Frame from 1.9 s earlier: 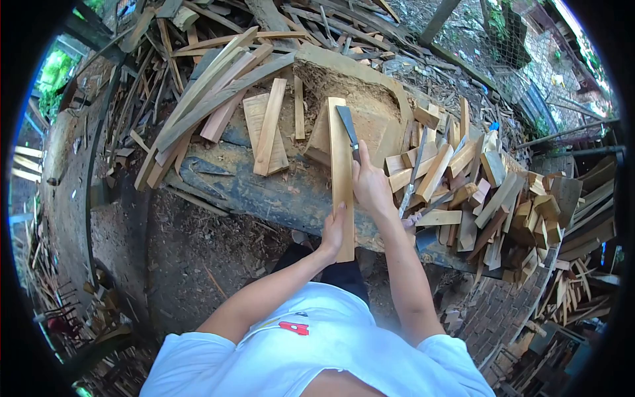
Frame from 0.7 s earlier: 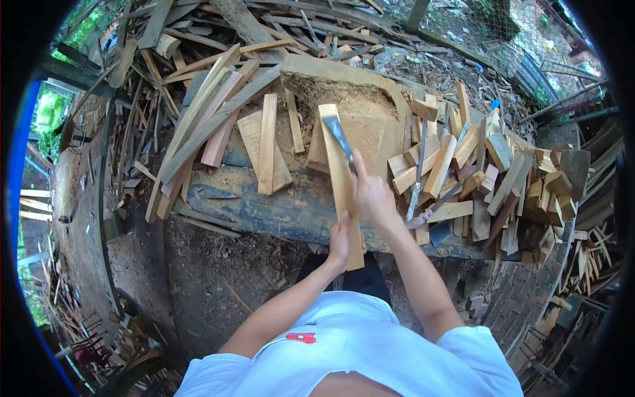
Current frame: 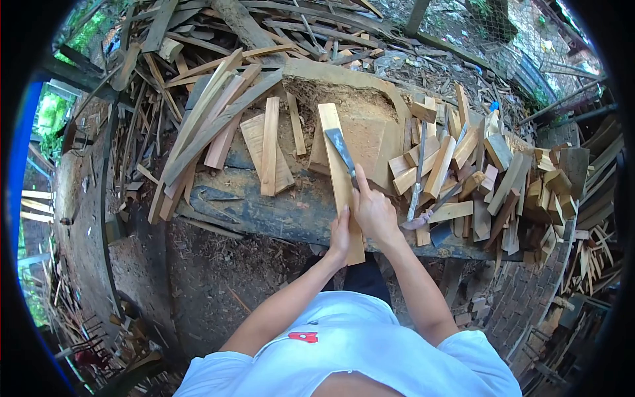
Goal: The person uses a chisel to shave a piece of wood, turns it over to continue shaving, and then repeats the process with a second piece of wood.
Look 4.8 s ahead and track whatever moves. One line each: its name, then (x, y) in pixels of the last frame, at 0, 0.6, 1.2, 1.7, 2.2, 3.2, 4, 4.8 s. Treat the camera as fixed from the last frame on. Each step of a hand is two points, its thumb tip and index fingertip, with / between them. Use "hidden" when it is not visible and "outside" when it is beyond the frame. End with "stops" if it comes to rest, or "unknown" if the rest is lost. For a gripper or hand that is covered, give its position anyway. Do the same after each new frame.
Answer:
wide chisel with dark wooden handle: (352, 172) (347, 149) (350, 149) (351, 155) (344, 130) (349, 147) stops
right hand: (355, 191)/(361, 165) (349, 165)/(356, 143) (350, 166)/(358, 143) (349, 169)/(357, 147) (346, 145)/(352, 126) (353, 164)/(357, 142) (350, 154)/(356, 136) (351, 156)/(357, 136)

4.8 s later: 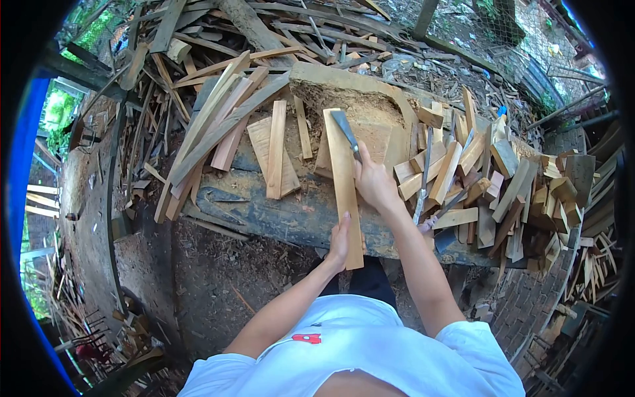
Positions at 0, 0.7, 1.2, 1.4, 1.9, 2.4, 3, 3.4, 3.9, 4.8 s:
long pale wooden plank: (344, 188) (352, 203) (354, 201) (357, 201) (356, 200) (357, 198) stops
wide chisel with dark wooden handle: (355, 148) (385, 167) (371, 182) (368, 157) (370, 166) (368, 187) (364, 158) (364, 167) (371, 179) (374, 203)
left hand: (345, 212)/(359, 220) (347, 229)/(367, 235) (352, 228)/(368, 234) (355, 228)/(369, 234) (354, 226)/(367, 233) (356, 222)/(369, 234) (358, 223)/(370, 229) (349, 236)/(378, 238) (357, 235)/(381, 242) (354, 235)/(377, 244)
right hand: (356, 162)/(363, 141) (387, 181)/(390, 168) (372, 205)/(378, 178) (371, 179)/(377, 154) (370, 183)/(377, 159) (371, 210)/(376, 182) (367, 179)/(371, 154) (371, 190)/(371, 163) (372, 199)/(376, 174) (375, 228)/(379, 202)

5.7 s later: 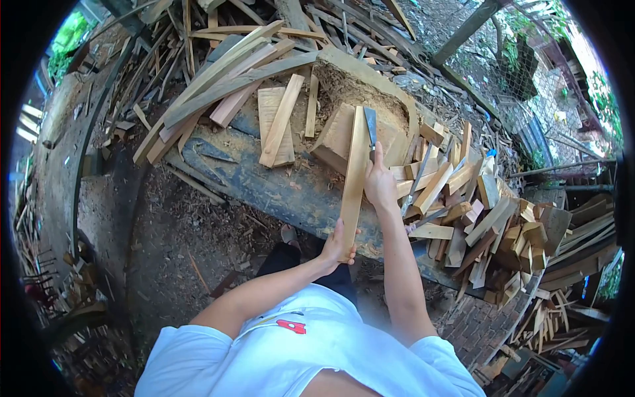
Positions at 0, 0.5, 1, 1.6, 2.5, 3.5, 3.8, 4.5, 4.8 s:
long pale wooden plank: (353, 184) (351, 176) (353, 169) (352, 169) (328, 203) (375, 148) (364, 143) (368, 142) (371, 149)
wide chisel with dark wooden handle: (374, 146) (368, 159) (368, 158) (370, 164) (411, 138) (384, 205) (380, 199) (359, 232) (369, 215)
left hand: (339, 219)/(357, 233) (334, 209)/(355, 227) (336, 201)/(358, 220) (335, 197)/(360, 217) (273, 218)/(292, 251) (357, 177)/(376, 192) (337, 166)/(360, 184) (342, 168)/(359, 186) (347, 178)/(364, 191)
right hand: (367, 162)/(380, 142) (365, 183)/(378, 162) (363, 179)/(376, 157) (366, 183)/(377, 161) (401, 153)/(398, 143) (364, 207)/(372, 199) (365, 216)/(373, 207) (355, 248)/(370, 227) (366, 229)/(379, 211)

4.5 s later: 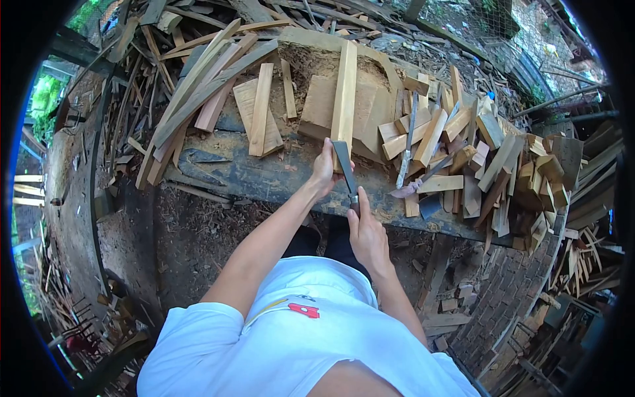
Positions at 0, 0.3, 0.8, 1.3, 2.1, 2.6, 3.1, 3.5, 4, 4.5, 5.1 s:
long pale wooden plank: (344, 105) (349, 112) (347, 109) (346, 112) (346, 114) (344, 115) (343, 118) (335, 121) (347, 118) (343, 117) (349, 116)
wide chisel with dark wooden handle: (353, 197) (359, 177) (357, 202) (355, 206) (357, 196) (356, 182) (356, 159) (367, 128) (374, 159) (359, 156) (361, 217)
left hand: (325, 138)/(348, 151) (333, 146)/(354, 156) (330, 143)/(353, 157) (330, 145)/(350, 161) (328, 146)/(351, 161) (326, 148)/(348, 160) (324, 147)/(348, 161) (309, 151)/(339, 162) (328, 149)/(357, 161) (324, 147)/(349, 157) (332, 156)/(348, 170)
right hand: (353, 213)/(364, 189) (359, 191)/(370, 170) (356, 213)/(366, 190) (355, 221)/(367, 197) (357, 212)/(367, 189) (355, 197)/(366, 174) (355, 170)/(363, 154) (366, 134)/(366, 127) (341, 186)/(379, 154) (346, 184)/(367, 151) (360, 243)/(371, 214)

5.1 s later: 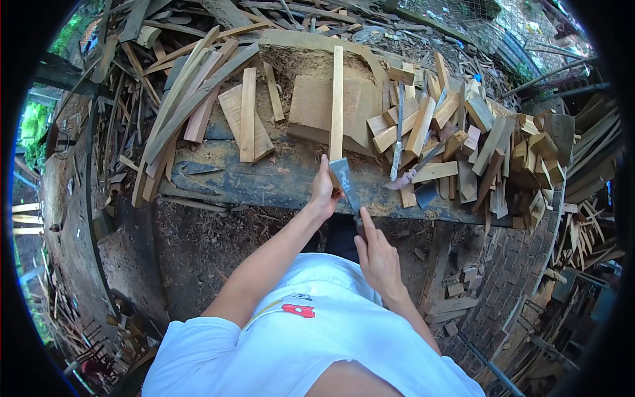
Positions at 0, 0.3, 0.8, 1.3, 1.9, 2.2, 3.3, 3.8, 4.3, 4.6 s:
wide chisel with dark wooden handle: (357, 214) (356, 189) (356, 174) (360, 160) (350, 121) (349, 122) (348, 59) (346, 138) (347, 141) (350, 170)
left hand: (323, 155)/(341, 167) (330, 159)/(347, 170) (328, 159)/(345, 169) (350, 167)/(344, 164) (356, 172)/(346, 160) (356, 170)/(347, 160) (350, 167)/(350, 163) (323, 155)/(348, 159) stops
right hand: (359, 240)/(367, 210) (356, 213)/(363, 184) (356, 197)/(361, 170) (362, 182)/(367, 155) (352, 142)/(357, 119) (352, 145)/(356, 123) (351, 66)/(353, 60) (349, 156)/(353, 134) (348, 154)/(353, 132) (351, 182)/(356, 158)

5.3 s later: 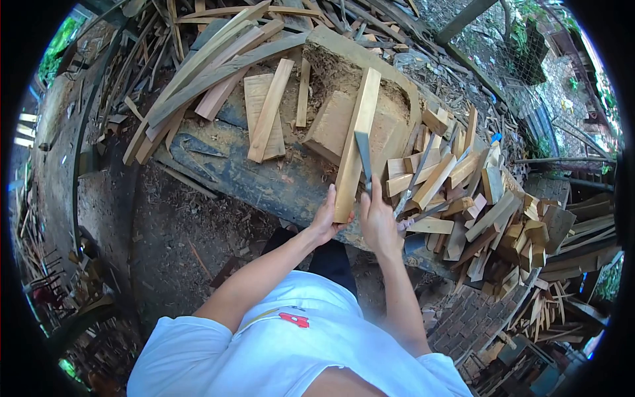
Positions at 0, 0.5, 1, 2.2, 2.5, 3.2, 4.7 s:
long pale wooden plank: (355, 145) (357, 144) (357, 144) (358, 147) (358, 146) (358, 126) (362, 121)
wide chisel with dark wooden handle: (368, 184) (372, 169) (379, 134) (370, 179) (354, 255) (355, 236) (364, 207)
left hand: (330, 184)/(351, 201) (332, 185)/(352, 203) (332, 185)/(351, 203) (335, 184)/(356, 201) (334, 184)/(357, 198) (338, 159)/(359, 176) (369, 108)/(363, 87)
right hand: (365, 196)/(374, 177) (371, 177)/(380, 161) (378, 146)/(386, 133) (368, 190)/(379, 175) (350, 267)/(363, 246) (350, 249)/(365, 228) (360, 219)/(375, 198)

